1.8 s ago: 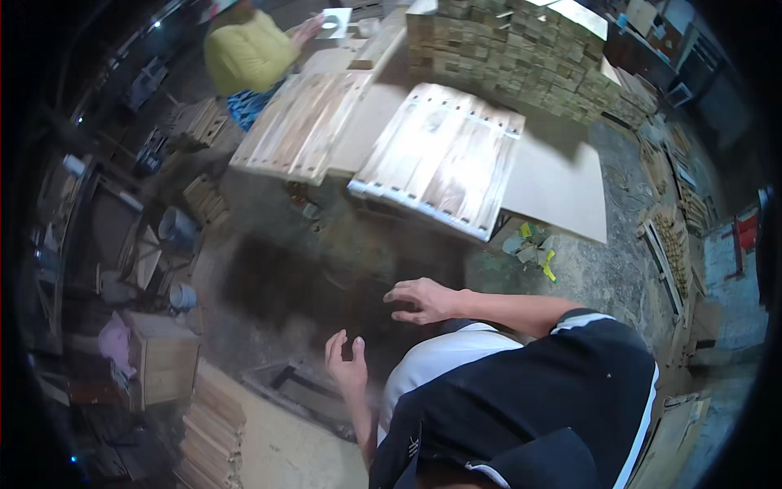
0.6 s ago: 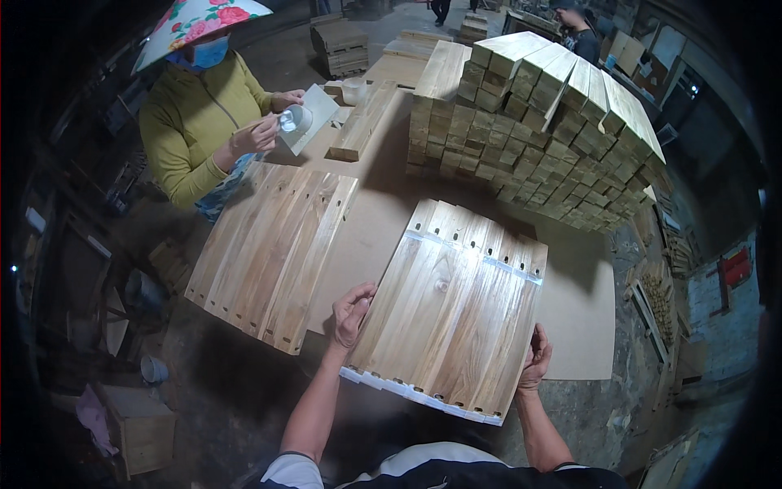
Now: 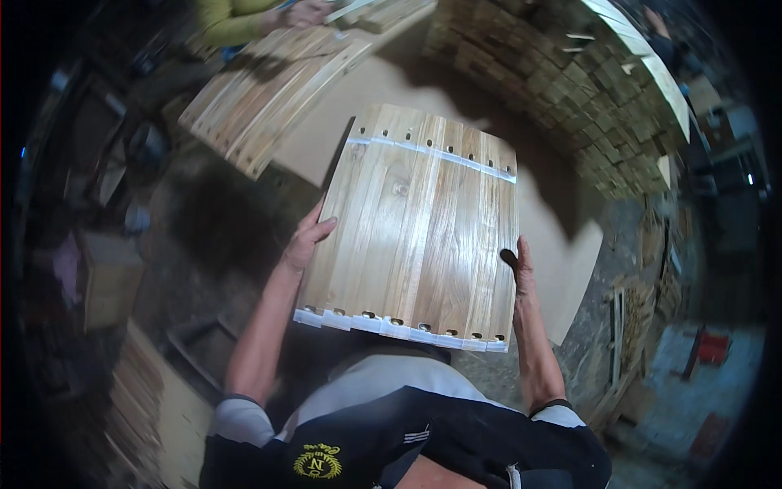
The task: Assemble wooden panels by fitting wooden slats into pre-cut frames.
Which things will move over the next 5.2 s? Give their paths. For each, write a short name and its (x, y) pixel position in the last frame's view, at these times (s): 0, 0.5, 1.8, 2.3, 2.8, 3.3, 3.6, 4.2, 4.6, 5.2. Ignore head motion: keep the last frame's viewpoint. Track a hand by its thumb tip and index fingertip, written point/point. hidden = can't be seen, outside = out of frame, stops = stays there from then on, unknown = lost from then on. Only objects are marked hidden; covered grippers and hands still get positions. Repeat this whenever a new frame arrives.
bunch of mortised wooden slats: (418, 230) (379, 289) (176, 303) (170, 303) (177, 307) (193, 312) (190, 318) stops
long mortised wooden slat: hidden hidden hidden hidden hidden hidden (228, 307) (211, 311) (216, 307) (225, 316)
grooved short wooden post: hidden hidden hidden (173, 174) (192, 178) (191, 224) (194, 232) (168, 238) (171, 233) (158, 228)
left hand: (333, 220)/(341, 195) (310, 292)/(298, 253) (132, 317)/(139, 318) (187, 296)/(165, 305) (204, 377)/(217, 390) (202, 384)/(208, 380) (214, 387)/(218, 383) (187, 391)/(197, 395) (193, 386)/(203, 389) (175, 315)/(164, 328)
right hand: (522, 239)/(495, 244) (517, 241)/(477, 250) (168, 307)/(190, 302) (180, 177)/(166, 178) (195, 172)/(178, 178) (184, 224)/(185, 222) (181, 234)/(181, 237) (153, 240)/(156, 244) (153, 237)/(157, 238) (134, 231)/(141, 229)

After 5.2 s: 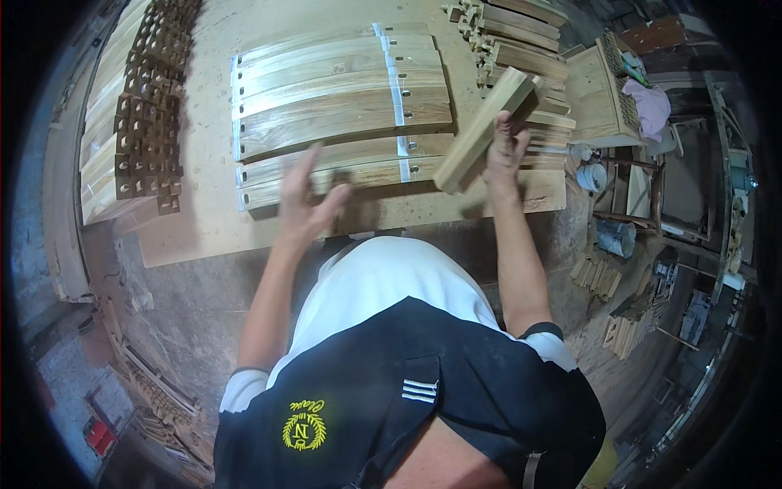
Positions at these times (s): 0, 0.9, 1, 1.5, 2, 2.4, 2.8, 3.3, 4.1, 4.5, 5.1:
grooved short wooden post: (484, 130) (437, 179) (431, 183) (355, 204) stops
thick tenoned wooden post: hidden hidden (115, 273) (110, 271) (93, 314) (93, 298) (138, 247) (137, 256) (166, 238) stops
left hand: (337, 181)/(314, 143) (460, 198)/(434, 171) (454, 205)/(424, 176) (144, 233)/(147, 247) (139, 275)/(143, 268) (111, 280)/(127, 273) (112, 247)/(125, 227) (153, 235)/(148, 234) (157, 236)/(159, 235) (172, 210)/(171, 209) (130, 180)/(175, 140)
right hand: (500, 114)/(494, 108) (404, 191)/(408, 170) (399, 191)/(402, 172) (392, 245)/(403, 232) (189, 272)/(178, 242) (182, 229)/(181, 202) (201, 224)/(190, 191) (226, 227)/(201, 202) (237, 223)/(217, 195) (239, 223)/(222, 194) (203, 207)/(202, 171)

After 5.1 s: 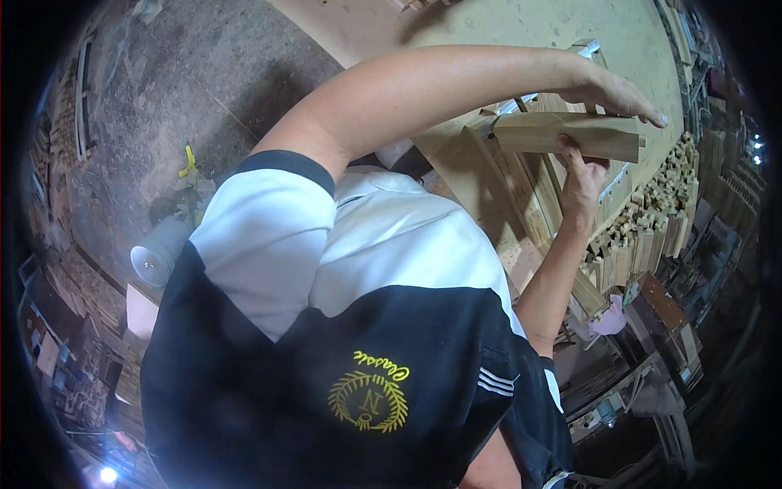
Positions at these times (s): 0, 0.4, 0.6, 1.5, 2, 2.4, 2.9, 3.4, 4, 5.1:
thick tenoned wooden post: (568, 136) (565, 146) (568, 152) (603, 138) (597, 116) (623, 208) (610, 144) (629, 134) (613, 151) (578, 166)
left hand: (670, 131)/(643, 121) (651, 174)/(640, 147) (622, 182)/(625, 152) (627, 141)/(629, 116) (613, 74)/(629, 106) (671, 220)/(643, 194) (666, 100)/(647, 85) (670, 171)/(653, 148) (657, 155)/(638, 128) (632, 182)/(614, 137)
right hand: (564, 141)/(588, 119) (558, 147)/(594, 127) (549, 158)/(606, 138) (566, 159)/(592, 129) (572, 167)/(587, 132) (633, 184)/(596, 156) (587, 148)/(613, 134) (554, 136)/(601, 124) (544, 143)/(600, 137) (518, 167)/(545, 140)

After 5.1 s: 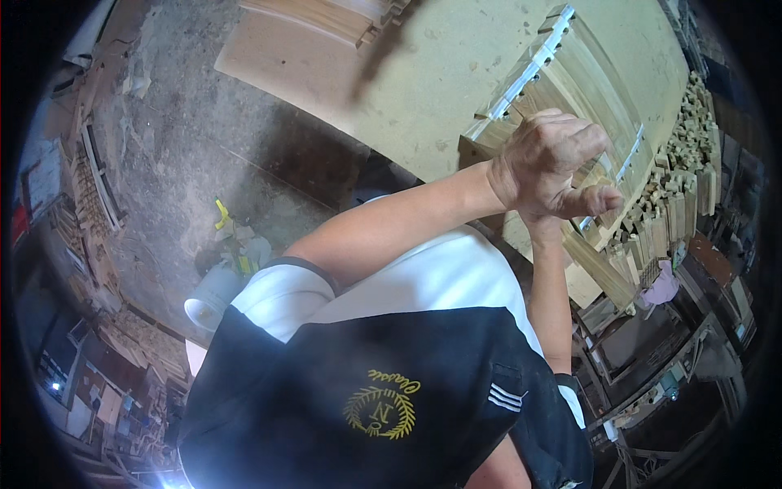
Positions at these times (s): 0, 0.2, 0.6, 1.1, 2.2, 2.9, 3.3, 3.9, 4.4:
long mortised wooden slat: (489, 128) (489, 128) (489, 128) (489, 128) (489, 128) (489, 128) (489, 128) (489, 128) (585, 182)
thick tenoned wooden post: (565, 189) (574, 182) (609, 131) (601, 90) (581, 139) (547, 149) (550, 177) (516, 139) (523, 140)
left hand: (614, 216)/(594, 156) (625, 227)/(600, 169) (679, 127)/(634, 111) outside (604, 169)/(609, 123) (504, 98)/(515, 74) (535, 178)/(547, 143) (553, 140)/(555, 127) (604, 114)/(568, 129)
right hand: (508, 195)/(534, 155) (502, 192)/(529, 148) (500, 163)/(549, 116) (594, 189)/(628, 136) (613, 174)/(637, 149) (546, 176)/(593, 157) (524, 192)/(579, 173) (573, 231)/(607, 198) (623, 252)/(622, 250)

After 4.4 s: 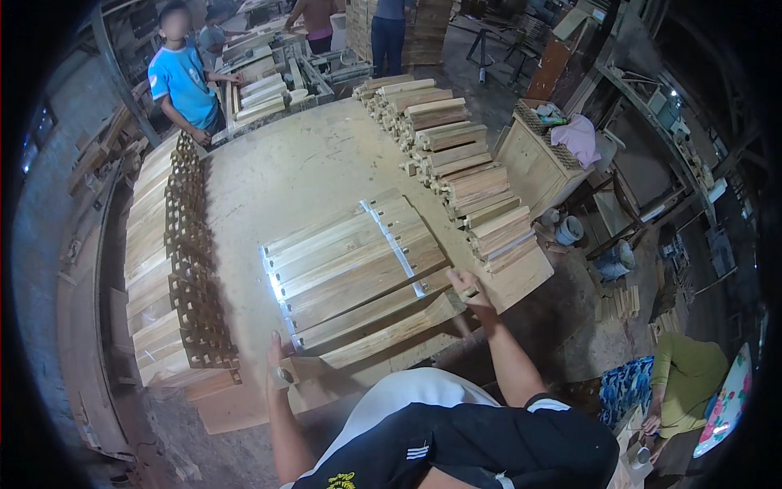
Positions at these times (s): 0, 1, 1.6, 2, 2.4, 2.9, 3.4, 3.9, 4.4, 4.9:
long mortised wooden slat: (373, 345) (373, 345) (373, 345) (373, 345) (373, 345) (373, 345) (373, 345) (373, 345) (338, 270) (309, 197)
long mortised wooden slat: (370, 313) (375, 341) (399, 303) (412, 296) (403, 284) (378, 287) (396, 289) (403, 312) (423, 362) (351, 233)
grooved short wooden post: (442, 308) (442, 308) (442, 308) (452, 307) (442, 301) (438, 302) (436, 297) (447, 298) (472, 357) (378, 190)
thick tenoned wooden post: (299, 369) (299, 369) (299, 369) (299, 369) (299, 369) (299, 369) (299, 369) (299, 369) (260, 312) (227, 251)
left hand: (271, 334)/(297, 342) (241, 386)/(244, 356) (268, 380)/(260, 348) (455, 335)/(420, 310) (452, 328)/(421, 329) (436, 329)/(401, 325) (453, 331)/(419, 324) (475, 320)/(435, 293) (442, 406)/(395, 389) (330, 271)/(295, 255)
right hand: (452, 277)/(457, 274) (507, 275)/(501, 259) (509, 259)/(501, 254) (467, 327)/(477, 288) (455, 331)/(459, 302) (459, 326)/(458, 314) (461, 322)/(463, 309) (459, 327)/(463, 313) (461, 363)/(469, 342) (426, 261)/(436, 235)

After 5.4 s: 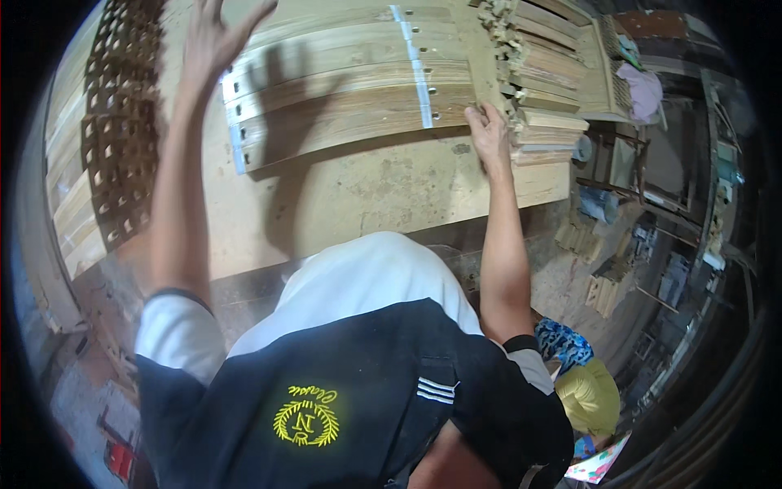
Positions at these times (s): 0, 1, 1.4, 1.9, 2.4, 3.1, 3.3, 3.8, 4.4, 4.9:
pair of mortised wooden slats: (354, 120) (365, 140) (333, 171) stops
grooved short wooden post: (544, 155) (544, 155) (552, 147) (560, 156) (508, 207) (485, 164) (479, 157) (495, 183) (439, 226) (439, 226)
thick tenoned wooden post: hidden hidden hidden (143, 237) (143, 237) (143, 237) (143, 237) (143, 237) (143, 250) (151, 270)
left hand: (258, 7)/outside (202, 156)/(206, 138) (227, 131)/(215, 116) (386, 177)/(375, 142) (547, 248)/(539, 231) (554, 181)/(532, 164) (545, 184)/(523, 170) (528, 256)/(503, 211) (159, 292)/(138, 309) (143, 327)/(138, 317)
right hand: (466, 108)/(479, 103) (488, 112)/(499, 97) (565, 113)/(560, 127) (558, 173)/(560, 160) (540, 210)/(544, 190) (481, 199)/(478, 180) (473, 194)/(473, 178) (467, 207)/(472, 192) (357, 290)/(358, 274) (265, 316)/(257, 303)

